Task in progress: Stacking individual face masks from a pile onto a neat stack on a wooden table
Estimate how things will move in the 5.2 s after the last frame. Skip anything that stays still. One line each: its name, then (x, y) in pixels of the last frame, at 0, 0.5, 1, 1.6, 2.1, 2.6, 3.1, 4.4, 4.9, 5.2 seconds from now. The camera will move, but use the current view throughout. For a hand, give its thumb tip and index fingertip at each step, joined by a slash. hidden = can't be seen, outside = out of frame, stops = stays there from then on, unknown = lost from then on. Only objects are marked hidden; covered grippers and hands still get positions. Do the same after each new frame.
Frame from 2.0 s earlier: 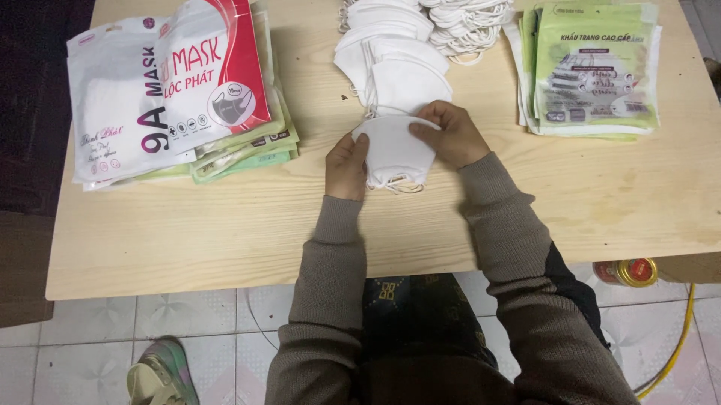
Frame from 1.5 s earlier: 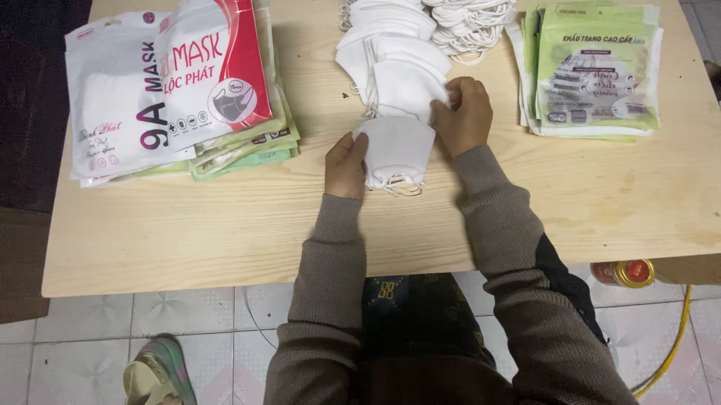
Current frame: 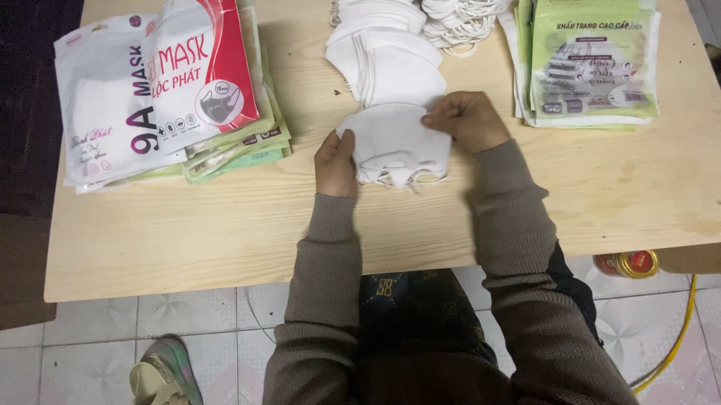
white folded face mask: (400, 137) (422, 113) (393, 138) hidden hidden hidden hidden hidden hidden hidden
white folded face mask: hidden hidden hidden (403, 79) (402, 81) (418, 80) (391, 137) hidden hidden hidden
white folded face mask: hidden hidden hidden hidden hidden hidden hidden (418, 75) (394, 134) (394, 136)
right hand: (422, 119)/(430, 116) (450, 94)/(460, 86) (408, 107)/(414, 114) (437, 87)/(442, 88) (413, 105)/(429, 87) (439, 85)/(450, 84) (406, 132)/(414, 125) (457, 69)/(460, 74) (422, 112)/(425, 107) (421, 115)/(423, 109)

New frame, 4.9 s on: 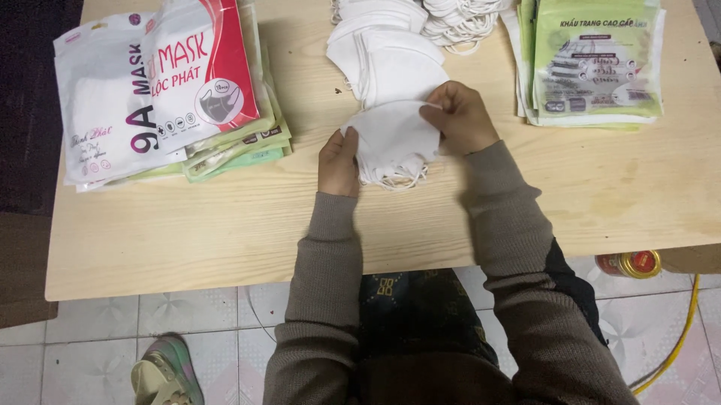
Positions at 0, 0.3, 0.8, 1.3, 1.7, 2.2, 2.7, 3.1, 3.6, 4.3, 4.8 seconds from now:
white folded face mask: hidden hidden (407, 76) (447, 66) (452, 83) (388, 136) hidden hidden hidden hidden hidden
white folded face mask: hidden hidden hidden hidden hidden hidden (425, 99) (439, 87) (405, 148) (400, 148) hidden
right hand: (423, 111)/(427, 105) (422, 114)/(424, 108) (421, 100)/(445, 72) (483, 59)/(493, 63) (465, 74)/(469, 71) (414, 117)/(421, 112) (445, 86)/(456, 87) (473, 82)/(469, 83) (415, 126)/(418, 116) (404, 123)/(411, 119) (419, 101)/(444, 66)

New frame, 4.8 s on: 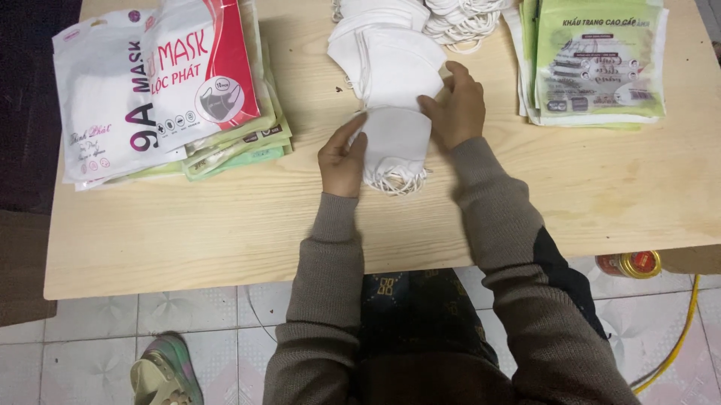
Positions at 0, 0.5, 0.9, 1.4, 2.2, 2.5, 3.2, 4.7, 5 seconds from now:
small stack of white face masks: (397, 146) (395, 146) (392, 145) (395, 145) (396, 148) (397, 143) (397, 141) (384, 131) (387, 133)
white folded face mask: (406, 70) (435, 71) (392, 125) hidden hidden hidden hidden hidden hidden
white folded face mask: hidden hidden hidden (409, 69) (401, 126) (397, 133) hidden hidden hidden
left hand: (364, 136)/(361, 116) (362, 135)/(367, 124) (353, 126)/(356, 119) (359, 128)/(365, 124) (350, 128)/(363, 126) (357, 131)/(363, 128) (361, 126)/(355, 153) (341, 121)/(348, 115) (348, 121)/(350, 107)
right hand: (420, 100)/(446, 64) (481, 56)/(486, 61) (421, 99)/(426, 96) (427, 91)/(450, 59) (424, 105)/(431, 99) (417, 112)/(424, 109) (439, 63)/(443, 61) (419, 79)/(447, 40) (432, 71)/(436, 63)

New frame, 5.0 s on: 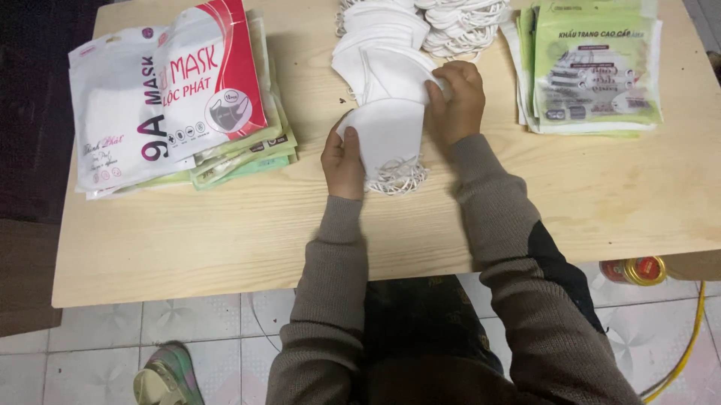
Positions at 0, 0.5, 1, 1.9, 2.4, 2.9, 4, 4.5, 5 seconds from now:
white folded face mask: (403, 74) (435, 80) (395, 136) hidden hidden hidden hidden hidden hidden
small bunch of white face masks: hidden hidden hidden (412, 75) (452, 69) (403, 134) (409, 130) (394, 135) (394, 133)
left hand: (350, 129)/(352, 116) (353, 129)/(351, 153) (356, 130)/(360, 115) (355, 127)/(364, 123) (356, 126)/(357, 112) (348, 127)/(357, 116) (347, 129)/(356, 144) (351, 129)/(362, 119) (343, 127)/(353, 118)
right hand: (430, 81)/(434, 73) (477, 69)/(476, 71) (419, 107)/(422, 103) (451, 71)/(454, 73) (489, 69)/(503, 61) (435, 116)/(437, 108) (443, 107)/(444, 102) (426, 111)/(425, 104) (426, 111)/(429, 101)

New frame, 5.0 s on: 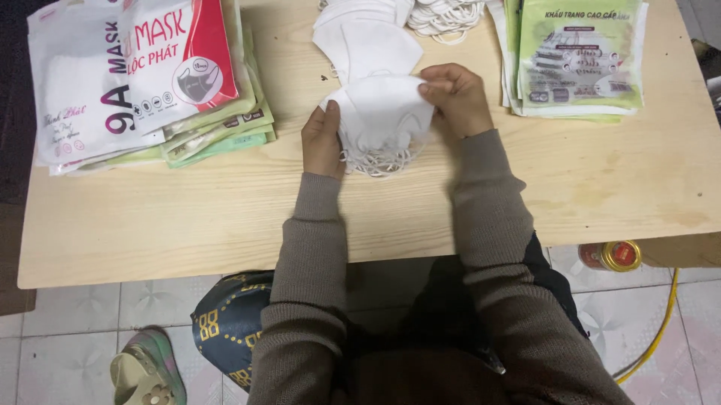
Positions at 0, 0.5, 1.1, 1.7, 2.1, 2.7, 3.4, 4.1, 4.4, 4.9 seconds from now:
small stack of white face masks: (377, 127) (384, 123) (354, 109) (365, 128) (382, 131) (380, 137) (405, 130) (407, 150) (390, 145) (390, 148)
fanned pile of white face masks: (365, 36) (365, 36) (365, 36) (365, 36) (404, 31) (442, 59) (443, 55) (425, 63) stops
white folded face mask: hidden hidden hidden hidden hidden hidden hidden hidden (421, 92) (403, 146)
left hand: (333, 103)/(343, 93) (339, 98)/(358, 93) (324, 96)/(328, 79) (335, 111)/(336, 96) (352, 112)/(356, 102) (349, 114)/(351, 93) (374, 106)/(374, 94) (382, 123)/(384, 114) (360, 126)/(360, 116) (364, 123)/(368, 111)
right hand: (419, 88)/(423, 77) (414, 84)/(422, 76) (390, 106)/(407, 84) (404, 94)/(416, 71) (400, 47)/outside (437, 78)/(481, 15) (421, 98)/(432, 61) (417, 97)/(428, 65) (432, 83)/(434, 74) (399, 124)/(401, 111)

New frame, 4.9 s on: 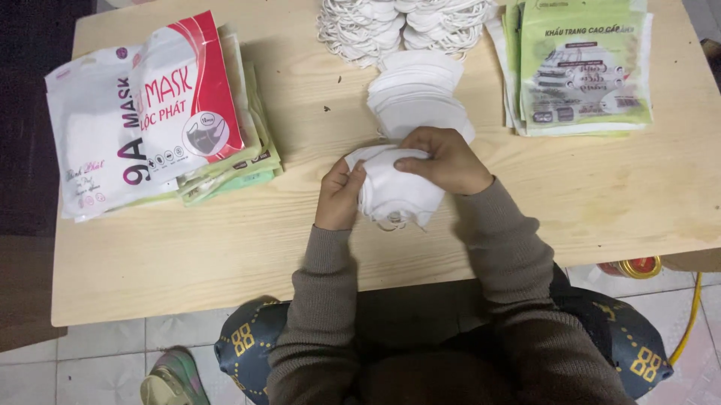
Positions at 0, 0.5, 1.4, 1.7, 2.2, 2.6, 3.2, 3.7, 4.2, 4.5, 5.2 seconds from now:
small stack of white face masks: (390, 186) (396, 181) (390, 171) (388, 175) (393, 182) (393, 179) (394, 186) (388, 181) stops
white folded face mask: hidden hidden (431, 111) (429, 138) (399, 171) (397, 173) hidden hidden hidden hidden hidden
small bunch of white face masks: hidden hidden hidden hidden hidden hidden (422, 120) (434, 124) (461, 144) (403, 164) (429, 140)
left hand: (361, 160)/(366, 147) (377, 166)/(376, 152) (356, 156)/(334, 133) (357, 161)/(360, 147) (368, 160)/(368, 145) (349, 149)/(372, 146) (359, 159)/(363, 153) (352, 156)/(355, 148) (348, 159)/(349, 182) (342, 156)/(358, 171) (349, 165)/(359, 159)
right hand: (397, 163)/(399, 149) (393, 155)/(399, 146) (450, 105)/(460, 95) (435, 137)/(443, 116) (402, 163)/(403, 147) (401, 158)/(404, 142) (433, 133)/(443, 103) (444, 116)/(463, 103) (478, 118)/(485, 96) (415, 139)/(423, 126) (424, 119)/(436, 111)

